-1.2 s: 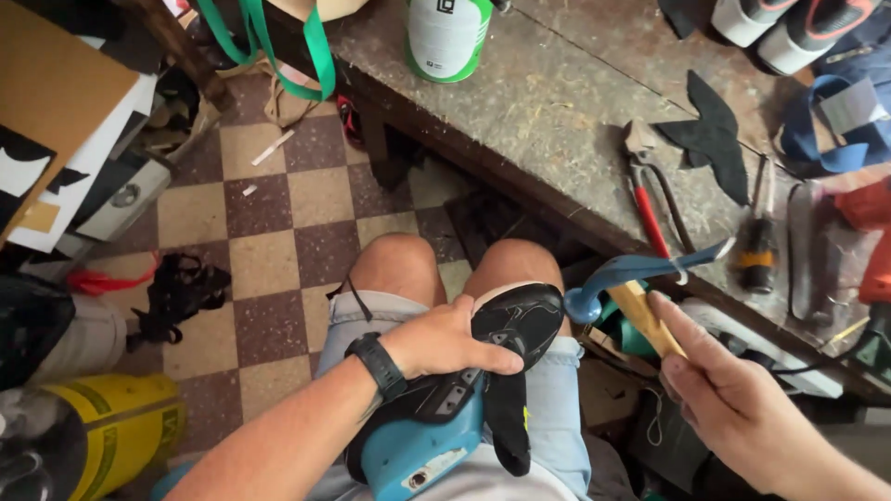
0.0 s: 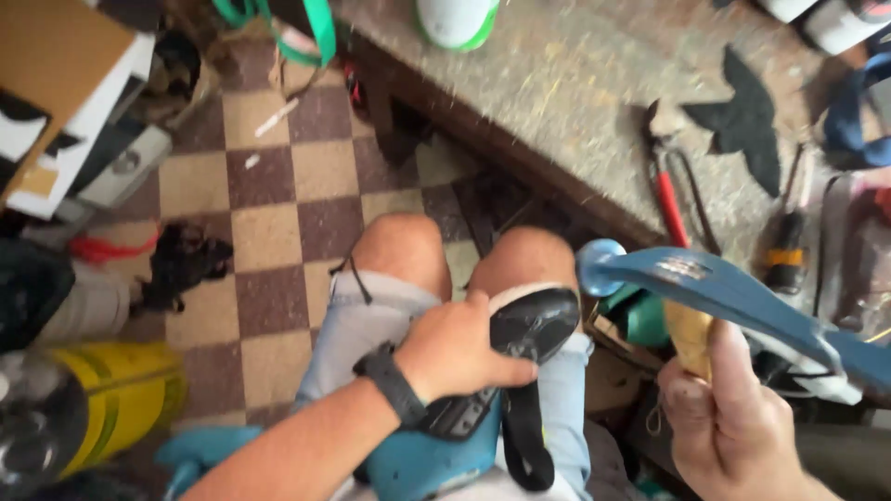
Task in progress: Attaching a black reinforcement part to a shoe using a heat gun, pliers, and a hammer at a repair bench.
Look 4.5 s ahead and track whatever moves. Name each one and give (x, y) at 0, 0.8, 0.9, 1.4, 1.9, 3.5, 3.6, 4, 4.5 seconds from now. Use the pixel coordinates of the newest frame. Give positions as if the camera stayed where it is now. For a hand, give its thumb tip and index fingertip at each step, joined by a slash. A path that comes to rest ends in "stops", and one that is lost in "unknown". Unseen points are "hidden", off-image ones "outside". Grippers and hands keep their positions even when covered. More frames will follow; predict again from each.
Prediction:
blue-headed hammer with wooden handle: (689, 320) (638, 292) (552, 321) (593, 292) (711, 275) (566, 339) (609, 350) (576, 365) (578, 338)
black sneaker with white sole on a blue last: (487, 383) (488, 403) (483, 417) (476, 382) (482, 334) (428, 343) (433, 339) (428, 327) (426, 327)
left hand: (534, 379)/(480, 325) (551, 398)/(492, 330) (550, 404)/(512, 338) (530, 361)/(502, 313) (457, 419)/(446, 296) (415, 336)/(443, 253) (416, 336)/(443, 264) (406, 316)/(431, 278) (406, 315)/(435, 275)
right hand: (653, 397)/(646, 322) (668, 397)/(621, 292) (625, 392)/(553, 309) (648, 355)/(626, 304) (675, 348)/(672, 319) (618, 376)/(578, 355) (609, 400)/(606, 361) (602, 393)/(599, 377) (609, 378)/(596, 360)

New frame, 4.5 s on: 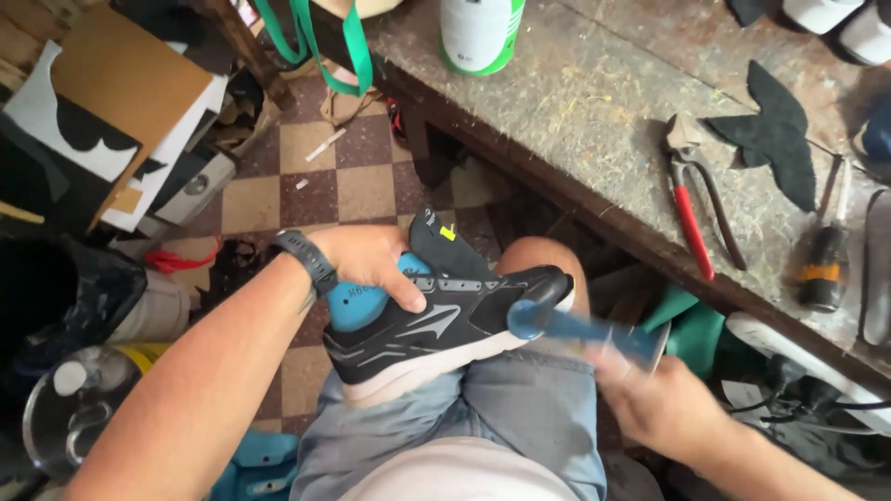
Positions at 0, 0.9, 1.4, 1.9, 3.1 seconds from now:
blue-headed hammer with wooden handle: (592, 341) (701, 180) (537, 214) outside (709, 324)
black sneaker with white sole on a blue last: (439, 320) (516, 307) (475, 366) (497, 349) (504, 392)
left hand: (418, 306)/(450, 273) (483, 382)/(453, 317) (490, 273)/(483, 276) (484, 261)/(492, 293) (498, 325)/(503, 352)
right hand: (624, 383)/(609, 364) (618, 226)/(638, 247) (517, 264)/(523, 254) outside/(869, 442) (724, 438)/(686, 367)

